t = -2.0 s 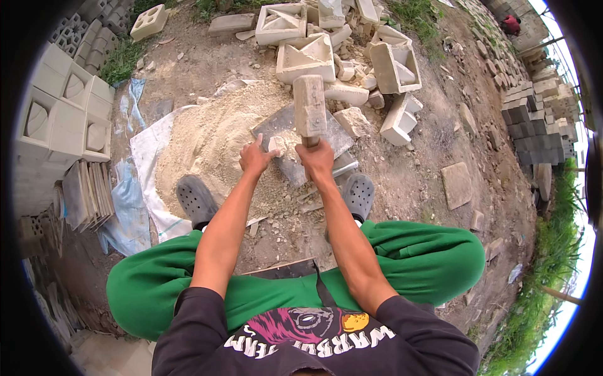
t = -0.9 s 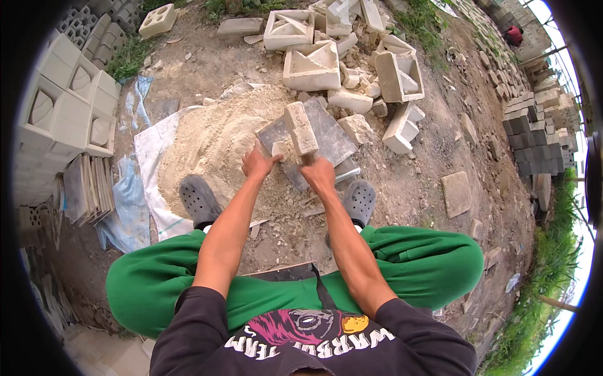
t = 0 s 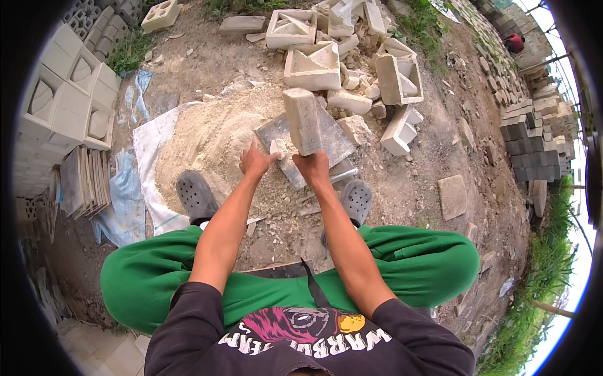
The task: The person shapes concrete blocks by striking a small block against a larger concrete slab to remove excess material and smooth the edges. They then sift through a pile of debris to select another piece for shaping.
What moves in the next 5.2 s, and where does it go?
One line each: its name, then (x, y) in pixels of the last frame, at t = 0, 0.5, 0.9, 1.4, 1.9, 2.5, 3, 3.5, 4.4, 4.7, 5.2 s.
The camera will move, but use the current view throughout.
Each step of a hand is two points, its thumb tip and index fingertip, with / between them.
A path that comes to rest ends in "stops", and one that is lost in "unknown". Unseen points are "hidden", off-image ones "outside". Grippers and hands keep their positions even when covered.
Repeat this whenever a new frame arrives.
wooden mallet: (302, 121) (305, 115) (300, 138) (306, 149) (307, 149) (301, 146) (300, 147) (319, 157) (316, 156) (313, 144) (297, 147)
left hand: (280, 156)/(252, 140) (278, 157)/(249, 142) (280, 156)/(252, 140) (284, 153)/(260, 138) (290, 152)/(282, 136) (278, 153)/(274, 136) (276, 157)/(273, 142) (290, 155)/(293, 140) (288, 148)/(292, 144) (286, 156)/(286, 140) (274, 165)/(267, 144)
right hand: (297, 156)/(304, 153) (298, 151)/(305, 156) (300, 174)/(311, 175) (302, 186)/(308, 186) (301, 184)/(311, 181) (296, 194)/(310, 193) (299, 182)/(304, 185) (303, 190)/(308, 198) (299, 188)/(303, 196) (301, 180)/(308, 182) (292, 183)/(300, 182)

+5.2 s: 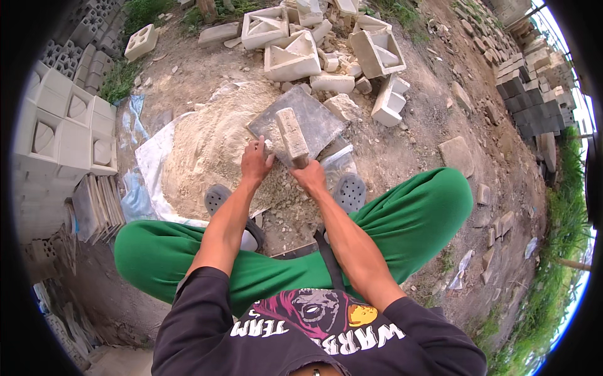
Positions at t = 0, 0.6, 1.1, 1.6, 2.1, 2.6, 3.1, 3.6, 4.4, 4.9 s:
wooden mallet: (291, 133) (301, 127) (303, 136) (303, 127) (296, 126) (303, 123) (296, 128) (307, 136) (313, 122) (311, 127)
small pale concrete chunk: (268, 146) (269, 147) (271, 142) (273, 139) (271, 139) (272, 140) (272, 139) (272, 139) (281, 135) (280, 136)
left hand: (273, 155)/(262, 136) (270, 161)/(259, 138) (275, 154)/(265, 135) (279, 145)/(269, 133) (277, 148)/(269, 135) (278, 148)/(270, 134) (276, 148)/(269, 134) (279, 148)/(265, 135) (280, 140)/(276, 133) (277, 143)/(272, 135)
right hand: (291, 169)/(300, 167) (297, 162)/(304, 162) (297, 168)/(306, 169) (296, 163)/(303, 163) (292, 160)/(298, 159) (294, 157)/(302, 154) (292, 162)/(301, 158) (299, 170)/(307, 172) (299, 157)/(304, 157) (298, 160)/(304, 163)

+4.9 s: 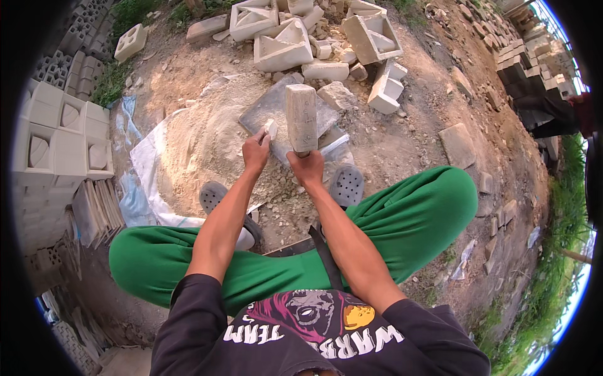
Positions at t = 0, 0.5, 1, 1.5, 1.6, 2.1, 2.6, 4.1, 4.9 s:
wooden mallet: (301, 118) (303, 114) (299, 115) (288, 113) (293, 110) (281, 113) (298, 110) (278, 126) (288, 116)
small pale concrete chunk: (270, 129) (266, 128) (264, 127) (259, 130) stops
left hand: (268, 136)/(262, 128) (262, 135)/(257, 127) (261, 132)/(256, 124) (261, 133)/(252, 133) (262, 132)/(254, 131) (261, 131)/(256, 130) (260, 130)/(257, 127) (256, 132)/(251, 131) (256, 131)/(252, 129)
right hand: (289, 153)/(296, 156) (288, 153)/(295, 153) (288, 152)/(295, 151) (284, 151)/(293, 149) (282, 148)/(290, 144) (280, 155)/(288, 150) (290, 149)/(299, 147) (281, 166)/(289, 163) (278, 150)/(286, 145)

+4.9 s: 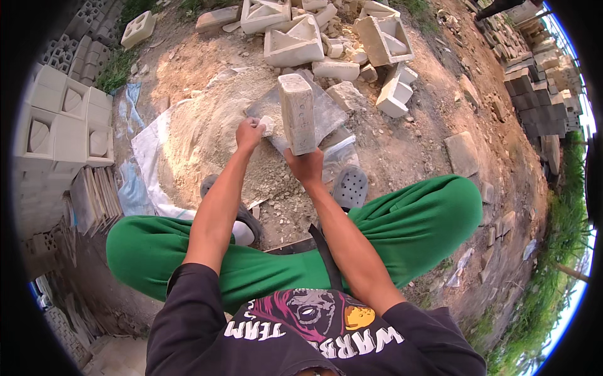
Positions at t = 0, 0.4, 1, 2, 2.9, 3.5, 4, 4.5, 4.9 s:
wooden mallet: (298, 114) (306, 112) (343, 119) (358, 105) (256, 113) (309, 97) (339, 111) (317, 124) (337, 128)
small pale concrete chunk: (267, 125) (268, 125) (244, 150) (254, 157) (254, 157) (254, 157) (254, 157) (249, 155) (295, 123)
gray square slab: (295, 116) (295, 116) (295, 116) (288, 103) (210, 121) (240, 101) (292, 118) (298, 119) (298, 119)
left hand: (263, 126)/(259, 124) (265, 126)/(260, 123) (251, 147)/(240, 147) (282, 115)/(276, 121) (208, 139)/(215, 139) (229, 122)/(232, 121) (288, 148)/(271, 144) (262, 166)/(253, 151) (294, 110)/(290, 113)
right hand: (286, 147)/(294, 142) (296, 152)/(304, 150) (318, 147)/(320, 151) (329, 131)/(331, 132) (264, 156)/(268, 154) (291, 135)/(293, 137) (316, 144)/(317, 150) (300, 155)/(305, 164) (317, 150)/(320, 158)

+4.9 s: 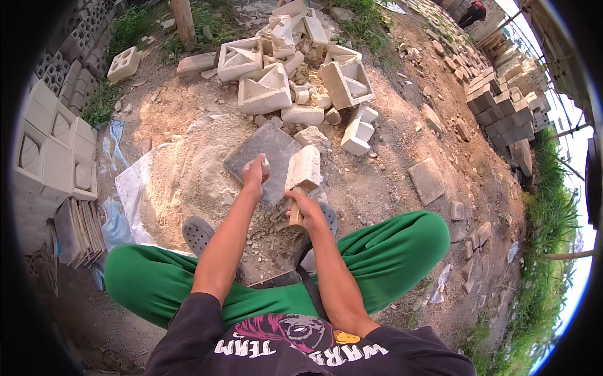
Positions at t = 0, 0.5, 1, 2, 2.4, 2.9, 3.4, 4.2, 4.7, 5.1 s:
wooden mallet: (303, 169) (301, 178) (288, 181) (289, 168) (283, 140) stops
small pale concrete chunk: (265, 166) (291, 131) (287, 125) (294, 126) stops
angular broken breeze block piece: (315, 31) (315, 31) (315, 31) (315, 31) (315, 31) (315, 31) (315, 31) (317, 35) (315, 48) (321, 54)
left hand: (264, 154)/(260, 157) (290, 117)/(283, 131) (285, 116)/(277, 126) (266, 158)/(262, 146) (263, 157)/(261, 147) (259, 128)/(258, 125) (260, 133)/(257, 130) stops
right hand: (286, 191)/(289, 198) (277, 195)/(279, 203) (262, 198)/(263, 207) (269, 196)/(275, 208) (272, 167)/(289, 175) (304, 143)/(311, 143) (314, 46)/(323, 38) (323, 44)/(321, 45) (324, 51)/(325, 56) (329, 55)/(334, 58)

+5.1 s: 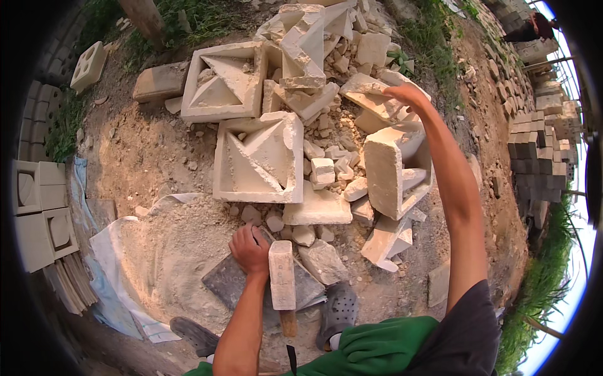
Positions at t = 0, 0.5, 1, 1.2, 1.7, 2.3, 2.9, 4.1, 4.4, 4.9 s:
wooden mallet: (282, 274) (282, 274) (282, 274) (282, 274) (282, 274) (282, 274) (282, 274) (282, 274) (281, 272) (290, 259)
small pale concrete chunk: (303, 234) (303, 234) (303, 234) (303, 234) (303, 234) (303, 234) (303, 234) (257, 263) (250, 284) (254, 278)
flat pale concrete fragment: (373, 49) (373, 49) (372, 50) (363, 49) (347, 87) (342, 103) (340, 104) (226, 304) (233, 306) (228, 301)
left hand: (255, 229)/(252, 224) (256, 230)/(251, 229) (257, 231)/(251, 230) (256, 231)/(250, 230) (257, 228)/(253, 228) (261, 225)/(256, 221) (254, 225)/(252, 219) (220, 304)/(211, 295) (228, 308)/(218, 300) (263, 279)/(243, 266)
right hand: (384, 90)/(388, 91) (374, 62)/(388, 60) (370, 56)/(375, 56) (364, 57)/(371, 49) (379, 73)/(380, 60) (342, 115)/(351, 103) (331, 98)/(350, 103) (251, 272)/(260, 258) (283, 284)/(296, 272) (282, 282)/(307, 269)

